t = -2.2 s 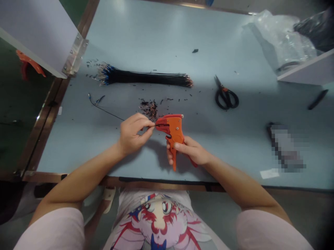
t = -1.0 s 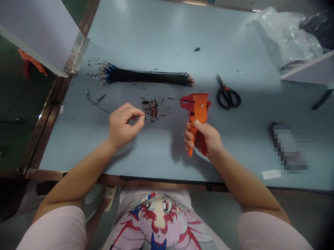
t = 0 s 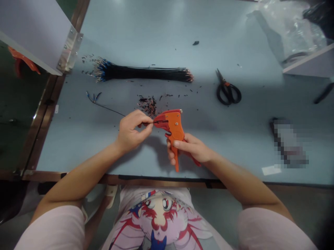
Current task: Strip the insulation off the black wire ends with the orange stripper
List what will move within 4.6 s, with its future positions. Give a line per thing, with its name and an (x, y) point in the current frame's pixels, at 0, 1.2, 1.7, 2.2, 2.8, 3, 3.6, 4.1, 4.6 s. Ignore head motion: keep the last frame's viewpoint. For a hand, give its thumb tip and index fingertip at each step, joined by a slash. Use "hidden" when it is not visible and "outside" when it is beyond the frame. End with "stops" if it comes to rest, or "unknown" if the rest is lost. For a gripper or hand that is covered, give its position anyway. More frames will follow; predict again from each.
orange wire stripper: (176, 131) (183, 123) (182, 124) (176, 129) (176, 131) (176, 131) (177, 127) (184, 121) (181, 123)
left hand: (151, 123)/(154, 125) (146, 119)/(147, 122) (150, 119)/(151, 119) (152, 123)/(153, 124) (152, 124)/(152, 126) (151, 123)/(152, 126) (151, 122)/(151, 126) (146, 118)/(148, 119) (149, 119)/(150, 119)
right hand: (173, 143)/(169, 148) (181, 129)/(180, 138) (179, 136)/(173, 138) (173, 143)/(168, 144) (172, 144)/(170, 148) (172, 144)/(171, 150) (172, 138)/(176, 149) (184, 133)/(178, 133) (177, 133)/(171, 133)

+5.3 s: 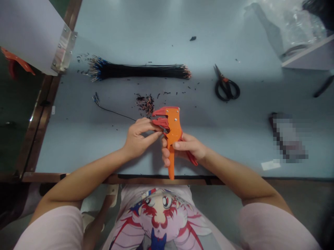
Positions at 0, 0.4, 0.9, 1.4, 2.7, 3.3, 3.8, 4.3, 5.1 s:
orange wire stripper: (174, 131) (173, 131) (173, 131) (174, 127) (186, 114) (183, 114) (177, 123) (176, 130) (176, 130)
single black wire with blue tip: (126, 117) (126, 118) (126, 118) (124, 117) (94, 123) (101, 119) (110, 120) (114, 121) (113, 121)
left hand: (162, 132)/(163, 133) (163, 134)/(165, 134) (162, 134)/(165, 133) (163, 131)/(164, 130) (134, 119)/(136, 120) (136, 110)/(137, 108) (146, 118)/(147, 117) (150, 122)/(152, 123) (149, 123)/(151, 124)
right hand: (174, 145)/(165, 146) (173, 142)/(168, 147) (172, 143)/(171, 149) (171, 135)/(175, 146) (182, 124)/(176, 123) (177, 128)/(173, 122) (174, 139)/(168, 135) (171, 145)/(168, 145) (169, 145)/(170, 148)

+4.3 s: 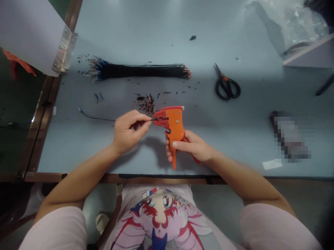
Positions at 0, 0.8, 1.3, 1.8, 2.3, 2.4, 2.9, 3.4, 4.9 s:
orange wire stripper: (176, 129) (176, 130) (174, 130) (188, 113) (176, 127) (175, 128) (177, 127) (194, 127) (172, 126)
single black wire with blue tip: (114, 121) (114, 121) (115, 121) (110, 119) (117, 119) (117, 120) (118, 120) (101, 119) (114, 118)
left hand: (150, 122)/(152, 122) (149, 123)/(151, 124) (149, 123)/(150, 125) (144, 116)/(145, 117) (150, 121)/(152, 121) (151, 122)/(152, 122) (149, 121)/(151, 121) (138, 112)/(140, 113) (147, 119)/(149, 120)
right hand: (171, 145)/(168, 145) (169, 145)/(170, 147) (167, 144)/(172, 152) (181, 123)/(179, 127) (172, 143)/(168, 143) (171, 144)/(168, 144) (174, 141)/(173, 144) (190, 136)/(198, 139) (170, 138)/(164, 139)

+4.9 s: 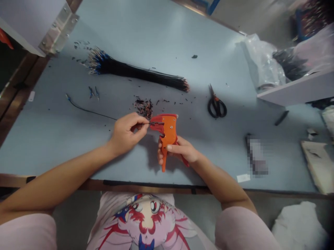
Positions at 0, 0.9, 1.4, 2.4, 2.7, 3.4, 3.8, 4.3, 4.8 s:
orange wire stripper: (170, 135) (171, 137) (172, 133) (172, 136) (171, 137) (172, 137) (171, 136) (173, 133) (180, 127)
single black wire with blue tip: (111, 118) (110, 121) (110, 119) (110, 119) (111, 119) (111, 120) (111, 120) (110, 119) (101, 116)
left hand: (146, 124)/(148, 126) (146, 126)/(147, 130) (144, 124)/(146, 126) (146, 125)/(148, 126) (147, 126)/(148, 129) (146, 126)/(148, 129) (146, 127)/(146, 130) (146, 126)/(147, 128) (139, 117)/(140, 117)
right hand: (167, 148)/(160, 147) (164, 147)/(164, 153) (171, 138)/(170, 146) (169, 150)/(162, 149) (168, 151)/(161, 151) (167, 149)/(163, 153) (165, 148)/(164, 154) (167, 142)/(170, 153) (177, 136)/(172, 137)

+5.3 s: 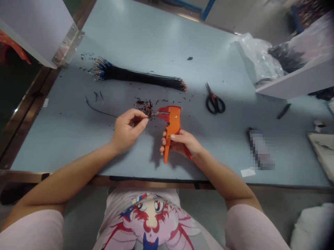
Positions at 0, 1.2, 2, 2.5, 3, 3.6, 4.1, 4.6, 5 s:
orange wire stripper: (173, 126) (171, 133) (172, 123) (174, 122) (165, 107) (171, 129) stops
single black wire with blue tip: (114, 117) (125, 124) (114, 118) (104, 115) (94, 111) (113, 115) (115, 118) stops
left hand: (146, 120)/(147, 119) (159, 134)/(162, 134) (149, 122)/(151, 122) (136, 108)/(137, 108) (128, 104)/(129, 103) (146, 120)/(149, 117) (148, 122)/(151, 120) (149, 123)/(151, 122) (148, 122)/(150, 123)
right hand: (170, 137)/(165, 135) (169, 140)/(165, 146) (170, 128)/(164, 131) (169, 130)/(167, 130) (157, 119)/(157, 114) (165, 139)/(163, 137) (165, 141)/(164, 142) (167, 142)/(165, 144) (166, 140)/(167, 147)

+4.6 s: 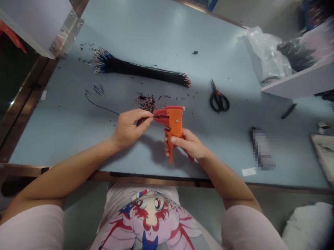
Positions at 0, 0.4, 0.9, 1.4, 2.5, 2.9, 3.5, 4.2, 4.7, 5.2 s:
orange wire stripper: (176, 127) (176, 127) (176, 125) (182, 119) (174, 128) (173, 127) (181, 120) (174, 128) (174, 127) (174, 124)
single black wire with blue tip: (117, 113) (117, 113) (118, 112) (111, 108) (119, 113) (119, 114) (113, 109) (122, 112) stops
left hand: (152, 119)/(154, 118) (151, 119)/(153, 119) (149, 120)/(150, 121) (144, 110)/(146, 110) (149, 119)/(150, 122) (148, 120)/(149, 123) (144, 112)/(147, 112) (150, 119)/(152, 121) (150, 119)/(151, 120) (148, 119)/(148, 124)
right hand: (170, 139)/(167, 141) (169, 138)/(170, 144) (170, 133)/(174, 144) (178, 130)/(173, 130) (168, 138)/(166, 143) (166, 136)/(171, 147) (178, 130)/(173, 132) (169, 139)/(164, 142) (168, 138)/(167, 143) (168, 133)/(173, 143)

